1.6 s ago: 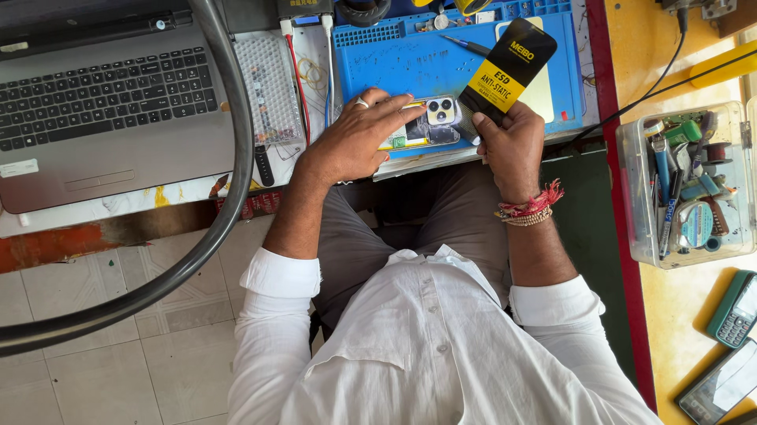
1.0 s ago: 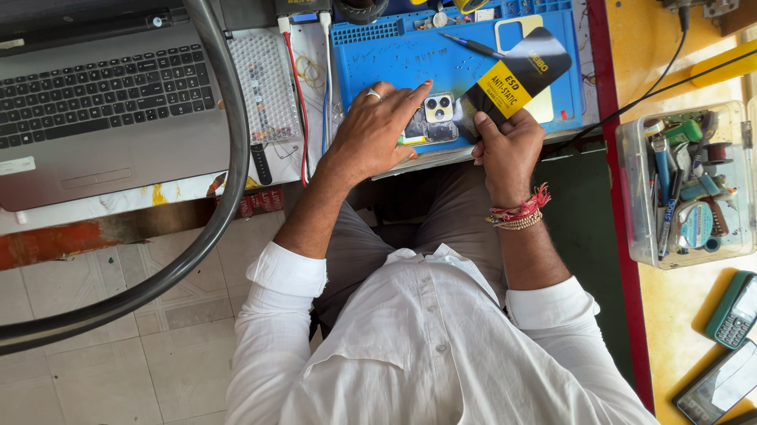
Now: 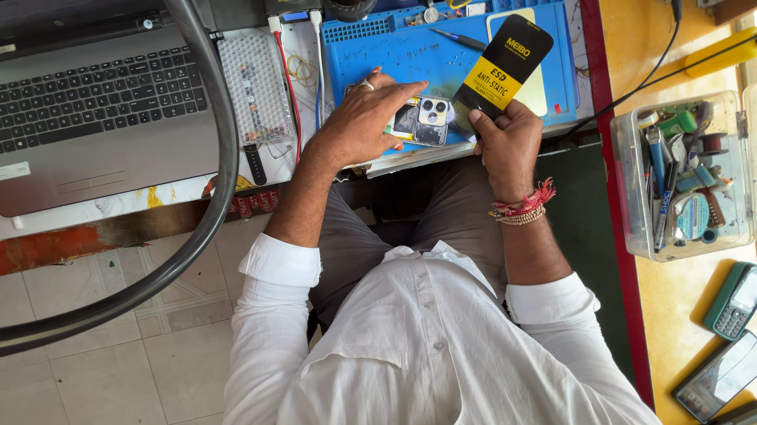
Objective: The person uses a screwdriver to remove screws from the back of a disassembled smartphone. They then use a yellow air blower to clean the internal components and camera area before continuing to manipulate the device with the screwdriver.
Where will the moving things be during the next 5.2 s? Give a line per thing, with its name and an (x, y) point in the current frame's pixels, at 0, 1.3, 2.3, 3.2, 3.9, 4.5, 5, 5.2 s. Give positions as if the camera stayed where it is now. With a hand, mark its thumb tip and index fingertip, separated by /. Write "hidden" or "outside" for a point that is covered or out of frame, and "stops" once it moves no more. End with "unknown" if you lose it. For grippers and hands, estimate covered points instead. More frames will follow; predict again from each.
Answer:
opened smartphone: (402, 118) (401, 103) (402, 96) (400, 96) (410, 85) (406, 92) stops
black and yellow ESD card: (500, 73) (488, 88) (508, 95) (495, 114) stops
yellow squeeze bottle: (723, 54) (723, 54) (723, 54) (723, 54) (723, 54) (723, 54) (739, 40) (732, 61)
left hand: (402, 148)/(422, 86) (425, 151)/(423, 102) (443, 138)/(424, 119) (442, 138)/(423, 119) (439, 142)/(439, 117) (437, 145)/(427, 124) stops
right hand: (472, 111)/(478, 107) (476, 117)/(479, 115) (481, 125)/(486, 128) (509, 139)/(493, 157) (718, 41)/outside outside (753, 25)/outside (751, 33)/outside

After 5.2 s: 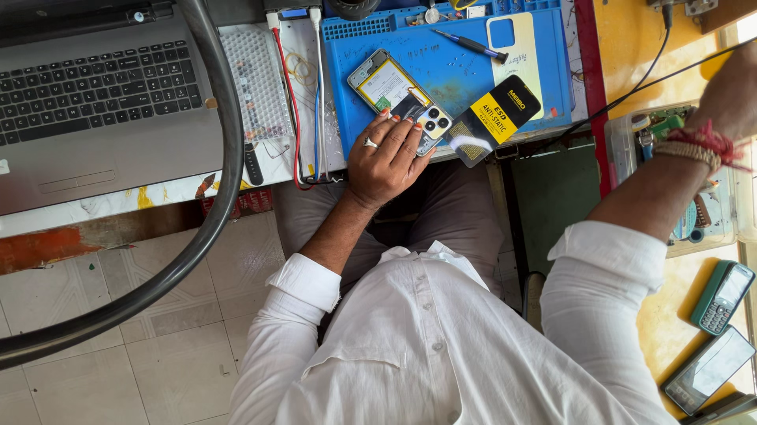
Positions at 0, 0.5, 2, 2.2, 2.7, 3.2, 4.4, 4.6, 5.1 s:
yellow squeeze bottle: (713, 67) (654, 125) (502, 165) (504, 165) (506, 165) (505, 164) (513, 153) stops
right hand: (728, 40)/(744, 41) (667, 135)/(691, 106) (501, 157)/(511, 141) (502, 157)/(512, 141) (504, 157)/(514, 140) (502, 156)/(513, 140) (506, 146)/(520, 132) stops

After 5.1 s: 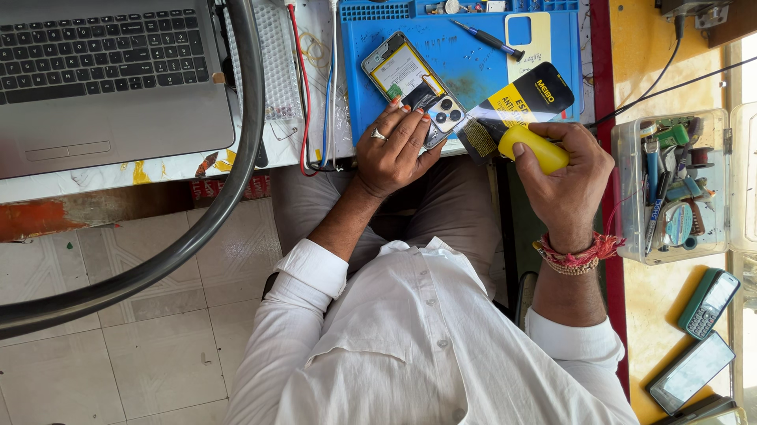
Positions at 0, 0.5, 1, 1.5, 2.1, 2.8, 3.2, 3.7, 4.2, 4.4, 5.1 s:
opened smartphone: (414, 87) (413, 88) (413, 88) (416, 82) (414, 71) (423, 80) (419, 87) (412, 95) (410, 103) stops
yellow squeeze bottle: (532, 150) (532, 150) (532, 151) (666, 118) (675, 20) (663, 22) (667, 30) stops
left hand: (442, 137)/(425, 118) (440, 138)/(425, 118) (440, 138)/(425, 117) (447, 132)/(431, 113) (441, 137)/(431, 106) (420, 139)/(438, 60) (416, 142)/(436, 58) (418, 155)/(430, 61) (415, 161)/(427, 82) stops
right hand: (521, 144)/(538, 130) (521, 145)/(538, 131) (521, 146)/(536, 131) (684, 118)/(690, 86) (641, 13)/(697, 5) (636, 16)/(703, 15) (556, 115)/(596, 107) (491, 132)/(493, 133) (487, 137)/(496, 127) (489, 134)/(495, 120) (477, 134)/(481, 123)

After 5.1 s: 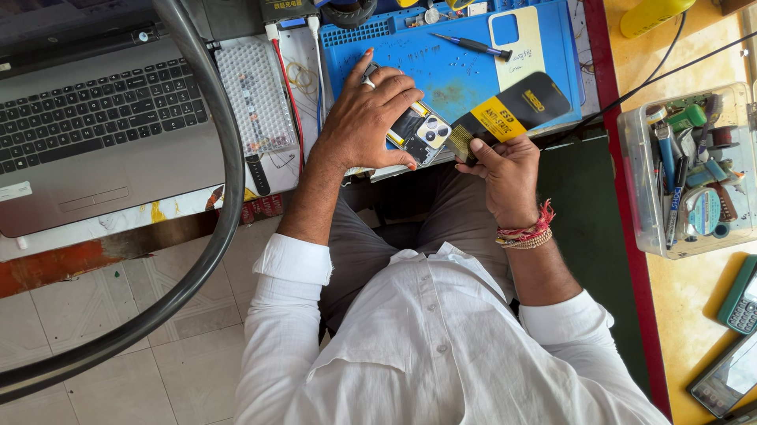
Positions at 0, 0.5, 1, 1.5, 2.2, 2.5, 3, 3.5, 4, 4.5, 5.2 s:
opened smartphone: (402, 117) (400, 117) (400, 118) (401, 114) (395, 102) (395, 99) (394, 98) (397, 93) (395, 91) (395, 91) (388, 97)
black and yellow ESD card: (505, 117) (495, 94) (484, 79) (489, 80) (484, 58) (482, 61) (483, 59) (575, 51) (569, 43) (536, 39) (536, 39)
square camera lens cover: (434, 132) (432, 132) (433, 133) (434, 128) (433, 107) (435, 105) (431, 112) (435, 102) (464, 102) (495, 101) (534, 61)
left hand: (415, 173)/(418, 95) (412, 172)/(417, 96) (412, 173)/(416, 96) (416, 172)/(416, 93) (426, 153)/(427, 82) (427, 147)/(431, 85) (428, 150)/(429, 93) (433, 137)/(429, 96) (435, 128)/(432, 115) (487, 94)/(485, 97) (384, 123)/(381, 59)
right hand: (473, 138)/(477, 126) (469, 129)/(472, 113) (469, 115)/(469, 97) (470, 110)/(472, 97) (465, 97)/(468, 80) (464, 98)/(467, 81) (462, 98)/(466, 84) (534, 87)/(551, 70) (560, 78)/(577, 57) (543, 88)/(553, 76) (533, 53)/(551, 32)

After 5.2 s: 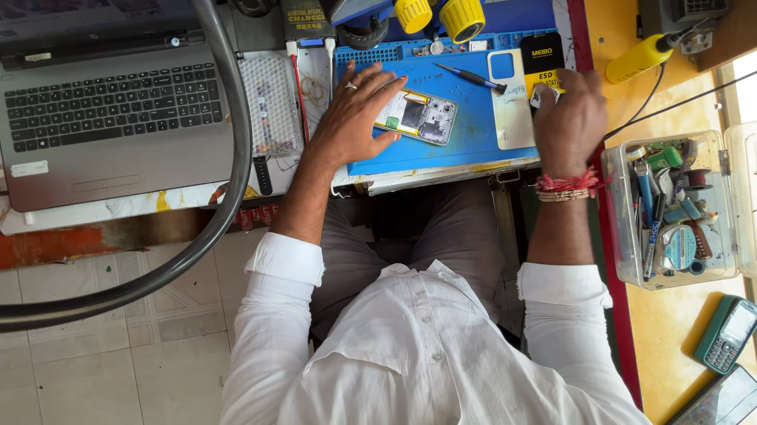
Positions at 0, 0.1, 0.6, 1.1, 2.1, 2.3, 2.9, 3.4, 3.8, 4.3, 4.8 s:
opened smartphone: (403, 113) (399, 116) (404, 137) (413, 138) stops
blue and black precision screwdriver: (472, 77) (472, 77) (475, 65) (494, 92) (455, 87) (450, 93) (427, 95) (432, 100) (439, 98) (461, 92) (489, 87)
left hand: (397, 137)/(402, 78) (395, 140)/(399, 85) (415, 164)/(392, 132) (408, 168)/(401, 124) (412, 168)/(382, 104) (409, 171)/(381, 105) (404, 167)/(370, 102) (372, 154)/(354, 96) (394, 161)/(378, 109) (399, 164)/(380, 109) (403, 167)/(381, 108)
right hand: (539, 90)/(557, 74) (514, 92)/(527, 72) (510, 81)/(512, 78) (525, 114)/(532, 108) (470, 114)/(491, 77) (461, 115)/(484, 79) (471, 103)/(474, 77) (471, 100)/(471, 75) (468, 110)/(475, 73) (474, 109)/(481, 73) (489, 106)/(516, 70)

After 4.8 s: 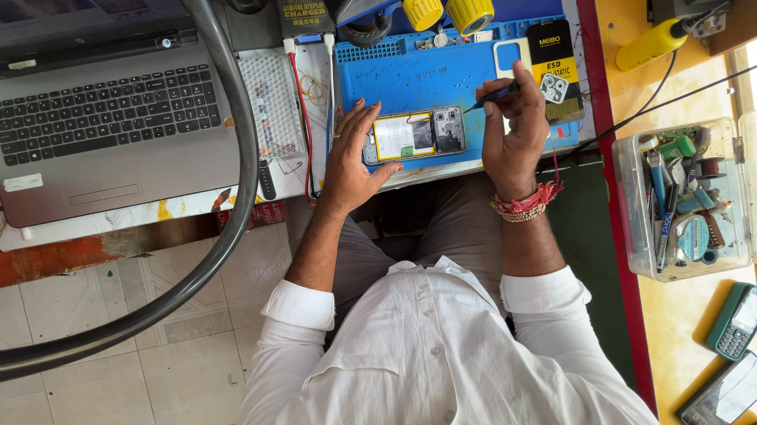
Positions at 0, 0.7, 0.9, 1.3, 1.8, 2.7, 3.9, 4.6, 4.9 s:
blue and black precision screwdriver: (493, 96) (482, 97) (478, 102) (478, 95) (474, 92) (471, 95) (459, 104) (452, 109) (445, 106)
right hand: (488, 102)/(516, 66) (478, 101)/(499, 66) (465, 102)/(483, 72) (465, 91)/(479, 60) (472, 93)/(481, 60) (468, 98)/(476, 65) (457, 113)/(473, 77) (438, 107)/(448, 87) (440, 107)/(439, 84)

